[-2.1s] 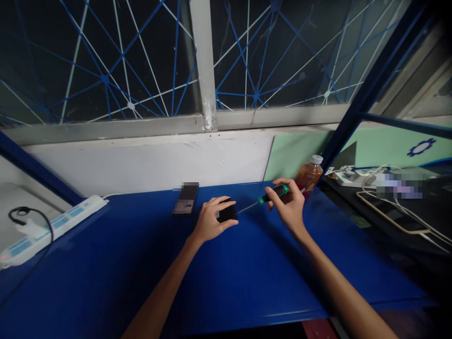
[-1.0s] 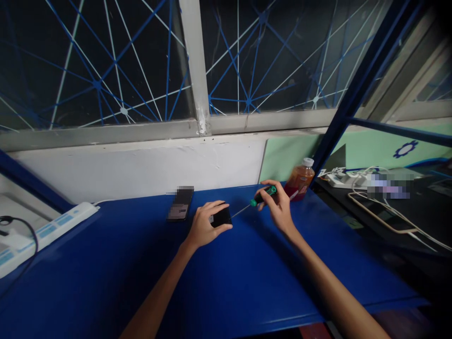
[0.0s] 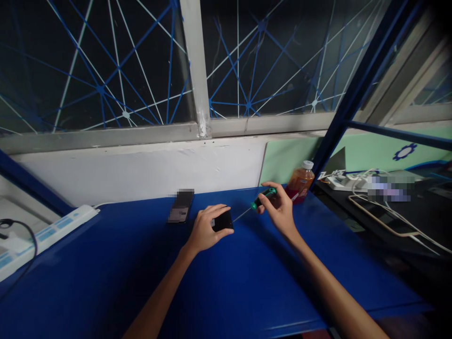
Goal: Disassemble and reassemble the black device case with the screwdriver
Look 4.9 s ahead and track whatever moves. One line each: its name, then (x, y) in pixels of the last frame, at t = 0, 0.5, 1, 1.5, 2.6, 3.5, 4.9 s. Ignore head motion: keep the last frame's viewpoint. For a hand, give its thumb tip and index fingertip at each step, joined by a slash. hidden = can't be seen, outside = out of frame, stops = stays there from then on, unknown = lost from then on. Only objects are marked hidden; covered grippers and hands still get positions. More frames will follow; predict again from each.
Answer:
black rectangular device case: (216, 221) (216, 222) (215, 221) (215, 221) (214, 221) (213, 220) (212, 230)
left hand: (233, 230)/(232, 209) (233, 230)/(232, 209) (232, 229)/(231, 207) (232, 228)/(230, 206) (232, 228)/(229, 207) (231, 227)/(228, 206) (216, 212)/(210, 198)
right hand: (261, 195)/(264, 186) (267, 193)/(263, 187) (264, 195)/(264, 187) (262, 196)/(265, 187) (261, 196)/(264, 190) (258, 198)/(262, 186) (255, 200)/(258, 193)

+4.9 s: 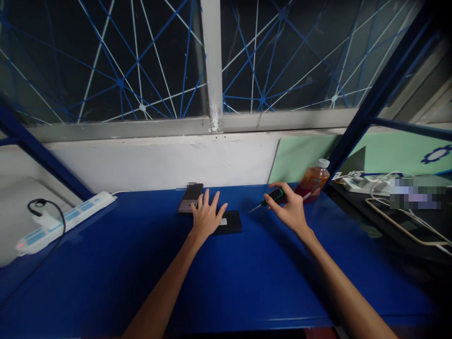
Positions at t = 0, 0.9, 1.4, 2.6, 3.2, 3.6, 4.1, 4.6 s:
left hand: (225, 206)/(219, 192) (232, 212)/(232, 203) (223, 206)/(220, 196) (225, 206)/(220, 197) (208, 196)/(205, 185) (204, 199)/(195, 180) stops
right hand: (266, 196)/(269, 188) (266, 196)/(269, 189) (265, 197)/(268, 190) (264, 197)/(267, 191) (265, 198)/(267, 191) (263, 199)/(265, 192) (262, 200)/(263, 193) (260, 202)/(261, 194)

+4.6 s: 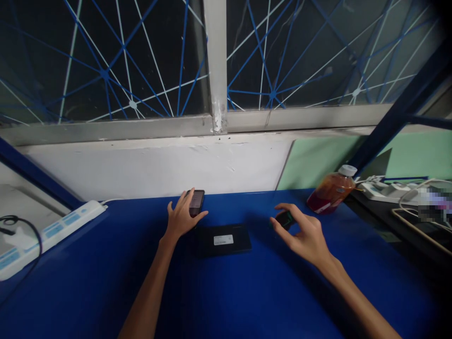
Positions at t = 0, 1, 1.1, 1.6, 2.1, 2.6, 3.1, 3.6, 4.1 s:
black rectangular device case: (224, 240) (224, 240) (224, 240) (224, 240) (224, 240) (229, 238) (229, 238) (230, 240) (233, 238)
green and black screwdriver: (280, 221) (278, 221) (278, 222) (280, 221) (280, 221) (292, 216) (298, 215) (300, 216) (296, 219)
left hand: (205, 210)/(194, 188) (207, 213)/(197, 190) (207, 213)/(196, 190) (208, 214)/(197, 189) (208, 211)/(197, 189) (247, 267)/(243, 227) (244, 256)/(244, 225) (244, 258)/(246, 227) (247, 257)/(248, 227)
right hand: (275, 220)/(276, 211) (274, 222)/(274, 212) (274, 222)/(274, 212) (274, 221)/(275, 212) (275, 221)/(276, 211) (292, 209)/(294, 200) (296, 209)/(297, 199) stops

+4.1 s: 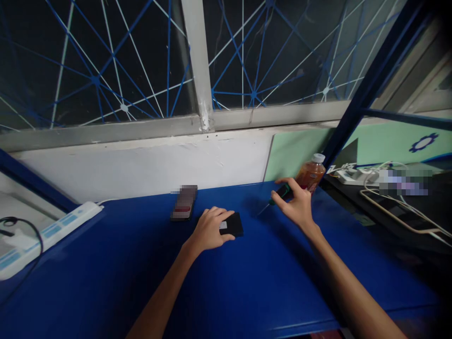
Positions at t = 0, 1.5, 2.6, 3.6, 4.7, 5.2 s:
left hand: (235, 238)/(236, 213) (247, 221)/(249, 219) (246, 221)/(243, 219) (244, 221)/(239, 224) (243, 219)/(238, 223) (244, 223)/(240, 219)

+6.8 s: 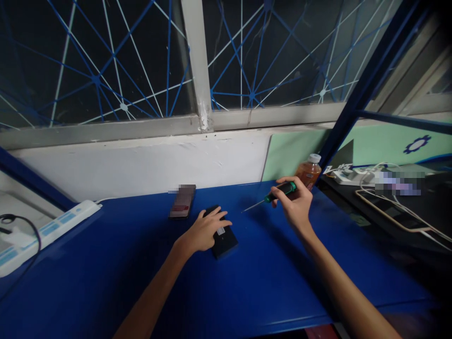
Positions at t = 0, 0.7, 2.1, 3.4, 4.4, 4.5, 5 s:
black rectangular device case: (222, 234) (225, 239) (220, 227) (213, 225) stops
green and black screwdriver: (270, 198) (271, 198) (265, 198) (252, 204) (252, 209) stops
left hand: (209, 233)/(233, 224) (239, 261)/(234, 228) (237, 242)/(227, 215) (229, 238)/(218, 218) stops
right hand: (274, 187)/(280, 183) (273, 187)/(279, 184) (272, 189)/(275, 183) (259, 196)/(261, 197) (258, 212)/(259, 207) (259, 210)/(260, 209) (257, 207)/(261, 209)

